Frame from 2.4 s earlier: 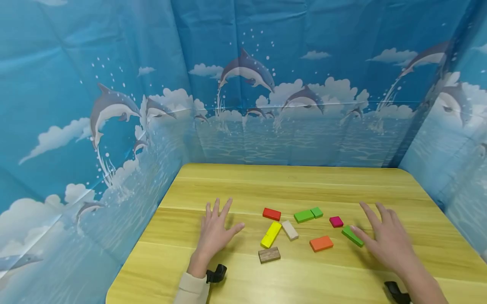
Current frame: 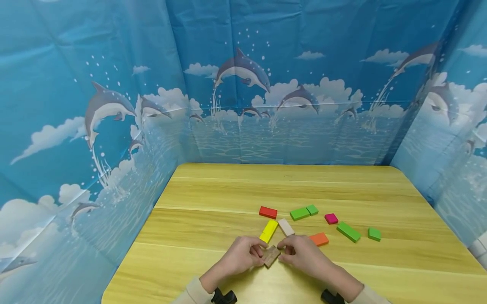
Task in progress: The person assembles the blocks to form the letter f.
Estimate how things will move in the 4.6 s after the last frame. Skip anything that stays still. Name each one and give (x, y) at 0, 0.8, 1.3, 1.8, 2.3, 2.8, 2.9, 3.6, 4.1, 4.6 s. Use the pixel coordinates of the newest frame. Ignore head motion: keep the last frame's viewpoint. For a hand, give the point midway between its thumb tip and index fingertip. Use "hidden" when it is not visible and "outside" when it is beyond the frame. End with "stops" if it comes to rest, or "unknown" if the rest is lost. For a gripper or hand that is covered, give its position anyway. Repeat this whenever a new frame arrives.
dark brown wooden block: (271, 257) (275, 258) (279, 257) stops
left hand: (274, 256) (280, 255) (284, 255) (286, 252) (275, 228) (276, 230) (277, 230) (278, 232) (281, 231) (285, 229)
right hand: (285, 254) (284, 263) (288, 261) stops

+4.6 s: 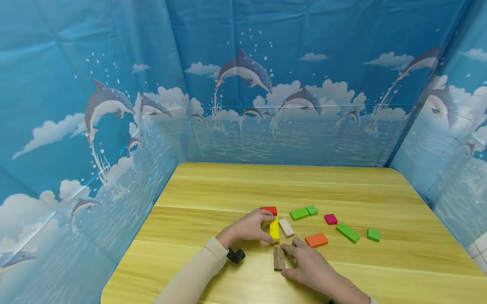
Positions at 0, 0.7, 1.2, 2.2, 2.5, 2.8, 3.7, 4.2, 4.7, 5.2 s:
pale beige block: (286, 227) (286, 227) (286, 227) (286, 227) (286, 227) (286, 227) (288, 226) (289, 225) (291, 221) (287, 215)
left hand: (283, 229) (286, 229) (287, 230) (287, 231) (287, 231) (287, 237) (288, 246) (288, 246) unknown
right hand: (288, 260) (288, 258) (288, 257) (290, 260) (294, 249) (298, 235) (294, 227) (295, 227) (296, 222) (294, 215)

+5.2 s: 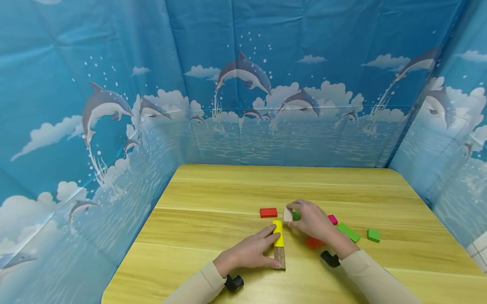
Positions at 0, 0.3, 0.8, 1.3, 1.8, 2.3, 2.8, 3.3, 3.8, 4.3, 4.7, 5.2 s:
pale beige block: (288, 215) (284, 212) (282, 212) (278, 213) (276, 213) stops
right hand: (294, 216) (291, 213) (289, 213) (285, 213) (282, 212) (282, 212) (283, 214) (284, 224) (283, 228) stops

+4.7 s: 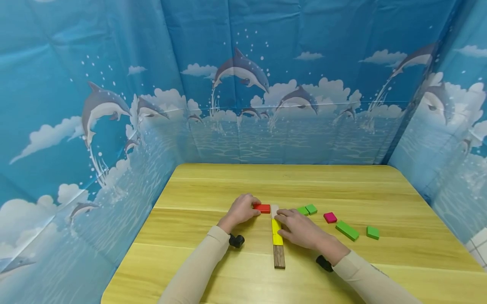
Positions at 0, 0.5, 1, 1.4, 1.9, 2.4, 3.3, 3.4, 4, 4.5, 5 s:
green rectangular block: (301, 211) (301, 211) (301, 211) (301, 211) (300, 214) (299, 214) (295, 209) (294, 209) (290, 209) stops
left hand: (269, 209) (270, 209) (274, 209) (286, 222) (288, 230) unknown
right hand: (284, 224) (284, 225) (288, 212) (300, 209) (304, 213) (305, 214) (301, 209) (300, 208) (296, 209) stops

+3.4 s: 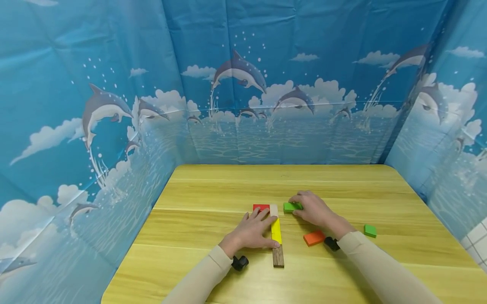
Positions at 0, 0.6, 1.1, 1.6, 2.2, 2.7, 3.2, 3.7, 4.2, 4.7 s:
right hand: (298, 208) (294, 209) (292, 209) (291, 209) (291, 209) (295, 205) (305, 211) (314, 222) (317, 232) (319, 233)

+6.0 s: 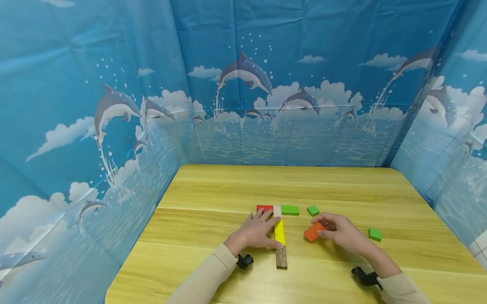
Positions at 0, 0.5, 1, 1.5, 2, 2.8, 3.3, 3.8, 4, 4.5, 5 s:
orange rectangular block: (314, 231) (308, 215) (299, 205) (289, 195) (283, 194) (278, 195) (276, 197) stops
right hand: (320, 226) (314, 208) (305, 197) (295, 189) (289, 187) (284, 188) (282, 192) (282, 194) (282, 194) (282, 194) (284, 191)

